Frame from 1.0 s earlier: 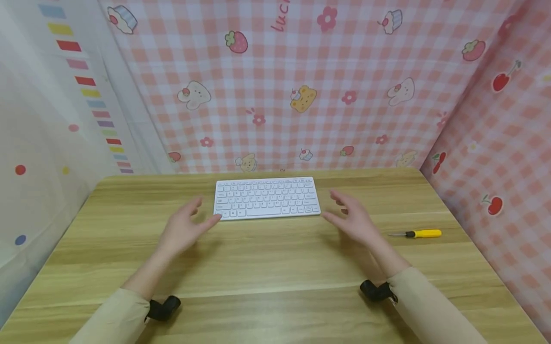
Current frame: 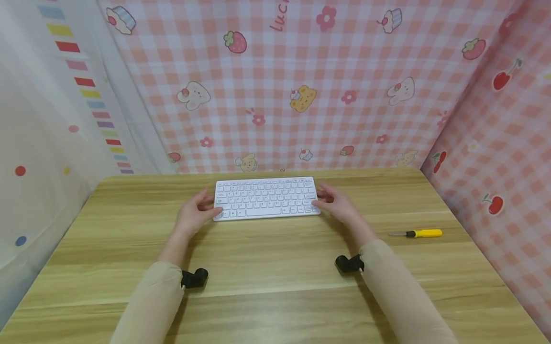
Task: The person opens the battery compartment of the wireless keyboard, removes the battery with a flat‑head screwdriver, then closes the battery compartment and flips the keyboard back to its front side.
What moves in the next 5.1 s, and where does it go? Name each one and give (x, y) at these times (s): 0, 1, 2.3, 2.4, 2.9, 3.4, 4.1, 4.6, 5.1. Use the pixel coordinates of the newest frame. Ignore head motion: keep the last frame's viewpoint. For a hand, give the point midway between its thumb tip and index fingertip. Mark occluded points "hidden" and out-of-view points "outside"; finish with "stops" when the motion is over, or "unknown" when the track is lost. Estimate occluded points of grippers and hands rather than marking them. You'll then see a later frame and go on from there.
white wireless keyboard: (266, 199) (270, 215) (278, 239) (279, 239) (279, 239) (279, 238) (281, 233) (283, 227) (285, 220)
left hand: (217, 197) (222, 219) (224, 244) (224, 244) (224, 244) (224, 244) (224, 244) (227, 245) (234, 243)
right hand: (313, 192) (317, 209) (331, 233) (331, 233) (332, 232) (332, 228) (333, 212) (333, 202) (329, 185)

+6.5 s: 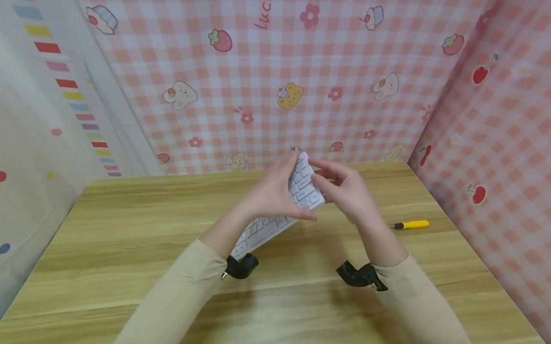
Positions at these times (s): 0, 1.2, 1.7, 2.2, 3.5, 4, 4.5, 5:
white wireless keyboard: (277, 216) (275, 200) (261, 205) (251, 208) (259, 220) (264, 227) (266, 230) (266, 231)
left hand: (306, 181) (275, 170) (241, 179) (223, 192) (217, 218) (219, 231) (222, 237) unknown
right hand: (308, 169) (282, 179) (292, 192) (298, 212) (309, 221) (313, 220) (313, 224) (315, 225)

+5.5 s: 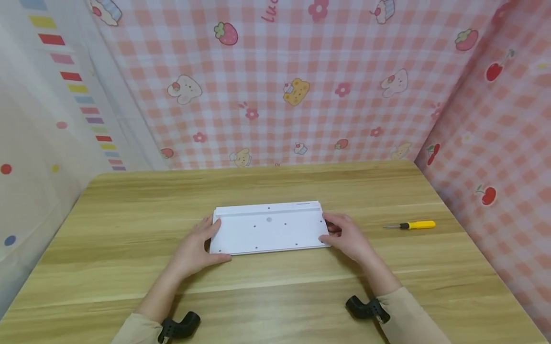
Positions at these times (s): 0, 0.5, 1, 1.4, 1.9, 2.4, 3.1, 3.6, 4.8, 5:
left hand: (226, 235) (220, 237) (219, 239) (219, 240) (223, 222) (261, 210) (296, 205) stops

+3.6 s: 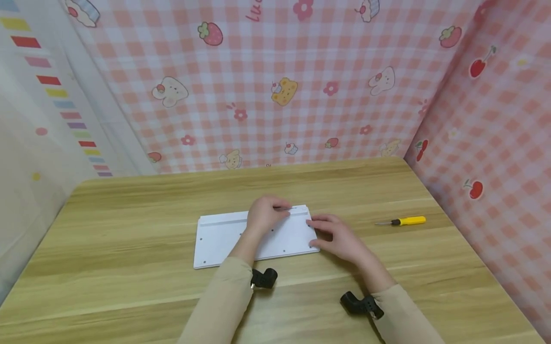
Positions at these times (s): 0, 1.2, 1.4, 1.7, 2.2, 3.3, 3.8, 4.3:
small white battery cover: (295, 208) (295, 208) (294, 208) (293, 205) (261, 200) (252, 201) stops
left hand: (288, 207) (288, 207) (288, 206) (286, 202) (257, 195) (250, 198) (248, 195) (236, 200)

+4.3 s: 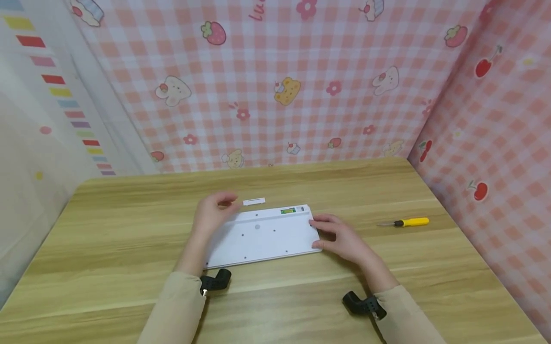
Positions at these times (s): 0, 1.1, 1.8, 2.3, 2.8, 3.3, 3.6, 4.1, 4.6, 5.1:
yellow-handled screwdriver: (405, 223) (405, 223) (405, 223) (405, 223) (406, 225) (407, 222) (402, 221) (381, 212) (345, 199) (327, 194)
left hand: (238, 199) (235, 216) stops
right hand: (308, 230) (356, 211) (406, 221) (402, 221) (401, 223) (403, 223) (399, 221) (383, 211) (351, 196) (330, 188)

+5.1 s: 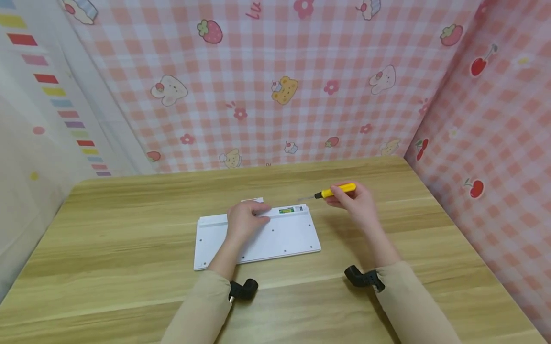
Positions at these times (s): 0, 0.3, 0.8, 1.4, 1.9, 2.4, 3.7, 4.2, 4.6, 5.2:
yellow-handled screwdriver: (325, 193) (320, 195) (315, 196) (307, 194) (318, 199) stops
right hand: (328, 187) (323, 188) (315, 190) (306, 190) (321, 191) (322, 190) (319, 188) (318, 187) (324, 190) (324, 190)

